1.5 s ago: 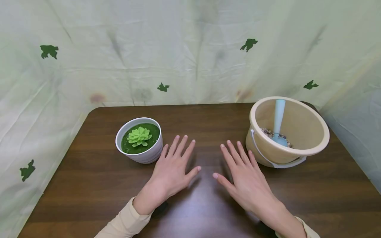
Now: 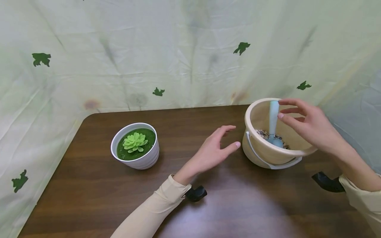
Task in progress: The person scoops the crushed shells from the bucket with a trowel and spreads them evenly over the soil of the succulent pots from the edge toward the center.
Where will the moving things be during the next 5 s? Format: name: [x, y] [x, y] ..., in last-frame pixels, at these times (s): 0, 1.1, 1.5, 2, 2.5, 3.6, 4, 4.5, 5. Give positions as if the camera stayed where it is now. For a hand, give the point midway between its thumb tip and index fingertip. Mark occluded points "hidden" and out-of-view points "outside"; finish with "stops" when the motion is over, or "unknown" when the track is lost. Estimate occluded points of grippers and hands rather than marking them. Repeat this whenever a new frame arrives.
light blue trowel: [273, 128] [274, 128] [281, 113] [274, 120] [272, 122] [276, 126] [282, 123] [290, 118] [299, 116]
left hand: [233, 135] [254, 123] stops
right hand: [273, 110] [266, 109] [285, 91] [278, 104] [274, 107] [278, 108] [291, 104] [304, 101] [320, 103]

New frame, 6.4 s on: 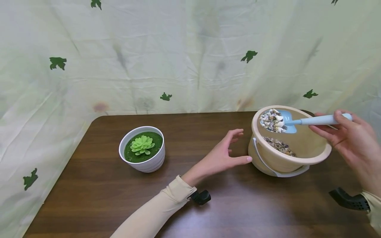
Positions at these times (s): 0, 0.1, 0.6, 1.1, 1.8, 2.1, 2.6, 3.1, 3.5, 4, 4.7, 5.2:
light blue trowel: [300, 121] [299, 121] [291, 119] [281, 120] [272, 120] [270, 120] [267, 120] [261, 121] [249, 121] [232, 124] [214, 128] [207, 129]
left hand: [242, 143] [240, 146] [225, 158] [210, 164] [186, 173] [174, 181] [142, 186] [119, 175] [116, 158] [120, 146] [127, 144] [130, 143]

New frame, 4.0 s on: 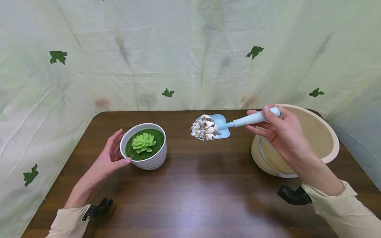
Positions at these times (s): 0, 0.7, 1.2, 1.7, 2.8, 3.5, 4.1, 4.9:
light blue trowel: [233, 124] [214, 128] [208, 128] [202, 124] [188, 124] stops
left hand: [122, 144] [128, 141] [131, 141] [131, 143] [132, 143] stops
right hand: [258, 113] [237, 116] [229, 115] [222, 113] [203, 113] stops

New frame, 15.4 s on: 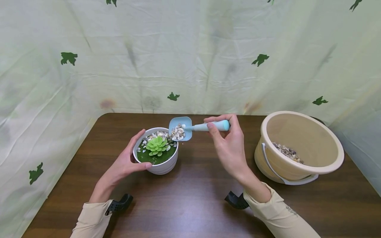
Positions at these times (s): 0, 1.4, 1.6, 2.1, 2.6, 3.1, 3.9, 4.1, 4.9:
right hand: [205, 123] [203, 125] [202, 125] [204, 126] [204, 128] [200, 130] [198, 136] [198, 139] [212, 127]

